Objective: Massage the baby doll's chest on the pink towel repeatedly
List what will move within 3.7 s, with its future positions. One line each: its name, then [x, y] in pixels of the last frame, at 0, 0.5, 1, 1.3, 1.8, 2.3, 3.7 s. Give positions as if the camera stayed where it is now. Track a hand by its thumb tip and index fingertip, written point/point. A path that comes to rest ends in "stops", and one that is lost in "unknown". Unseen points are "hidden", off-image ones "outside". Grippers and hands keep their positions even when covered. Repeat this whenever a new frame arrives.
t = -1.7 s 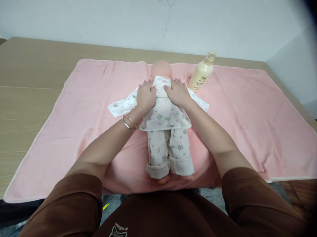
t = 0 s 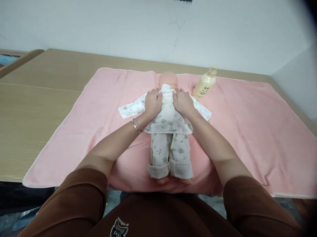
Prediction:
right hand: [174, 93]/[174, 90] [179, 90]/[174, 96] [181, 90]/[177, 94] [175, 94]/[174, 94] [173, 96]/[174, 91] [173, 95]/[175, 98] [173, 95]/[173, 97]

